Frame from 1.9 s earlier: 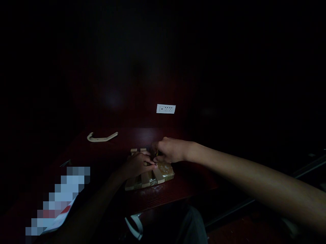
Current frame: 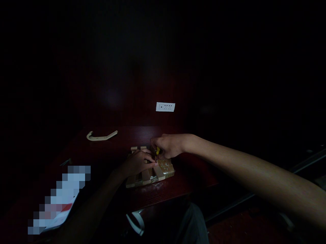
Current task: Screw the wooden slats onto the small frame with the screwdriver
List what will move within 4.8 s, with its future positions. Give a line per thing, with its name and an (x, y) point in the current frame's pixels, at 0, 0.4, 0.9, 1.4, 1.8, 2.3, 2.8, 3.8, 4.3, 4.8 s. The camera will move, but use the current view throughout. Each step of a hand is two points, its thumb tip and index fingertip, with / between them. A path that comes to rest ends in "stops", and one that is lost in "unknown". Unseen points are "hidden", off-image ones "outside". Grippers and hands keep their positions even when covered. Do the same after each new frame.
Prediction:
right hand: (161, 159)/(155, 153) (157, 155)/(159, 152) (162, 155)/(156, 152) (158, 158)/(157, 152) (157, 156)/(157, 153) (160, 158)/(155, 154) (157, 155)/(159, 153) (162, 155)/(157, 152) (155, 156)/(161, 158) (162, 154)/(162, 153)

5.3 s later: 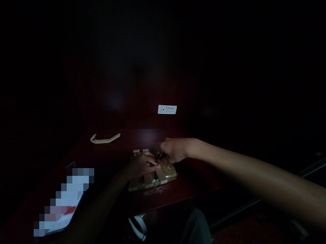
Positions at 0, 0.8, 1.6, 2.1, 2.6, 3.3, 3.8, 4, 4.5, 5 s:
right hand: (165, 162)/(162, 158) (158, 159)/(163, 161) (162, 159)/(161, 158) (162, 160)/(157, 156) (158, 159)/(158, 157) (159, 160)/(159, 157) (160, 159)/(166, 163) (165, 163)/(158, 155) (162, 158)/(162, 157) (167, 162)/(160, 155)

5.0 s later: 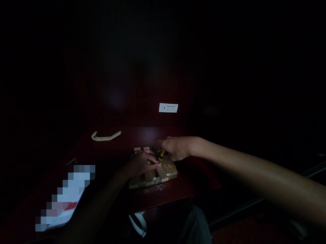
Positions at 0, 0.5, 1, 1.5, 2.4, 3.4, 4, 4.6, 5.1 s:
right hand: (168, 160)/(161, 153) (162, 157)/(161, 154) (164, 160)/(161, 152) (163, 159)/(161, 155) (161, 158)/(162, 154) (164, 157)/(160, 156) (162, 157)/(164, 156) (159, 155)/(167, 159) (165, 155)/(161, 154)

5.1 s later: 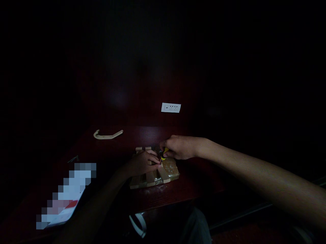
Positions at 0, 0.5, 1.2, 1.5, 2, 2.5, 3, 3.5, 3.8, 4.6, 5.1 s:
right hand: (167, 156)/(164, 154) (164, 154)/(164, 154) (160, 156)/(169, 158) (170, 158)/(163, 149) (166, 155)/(163, 154) (163, 157)/(166, 156) (167, 154)/(162, 154) (160, 155)/(169, 158) (165, 160)/(160, 151) (160, 155)/(170, 159) (166, 157)/(161, 154)

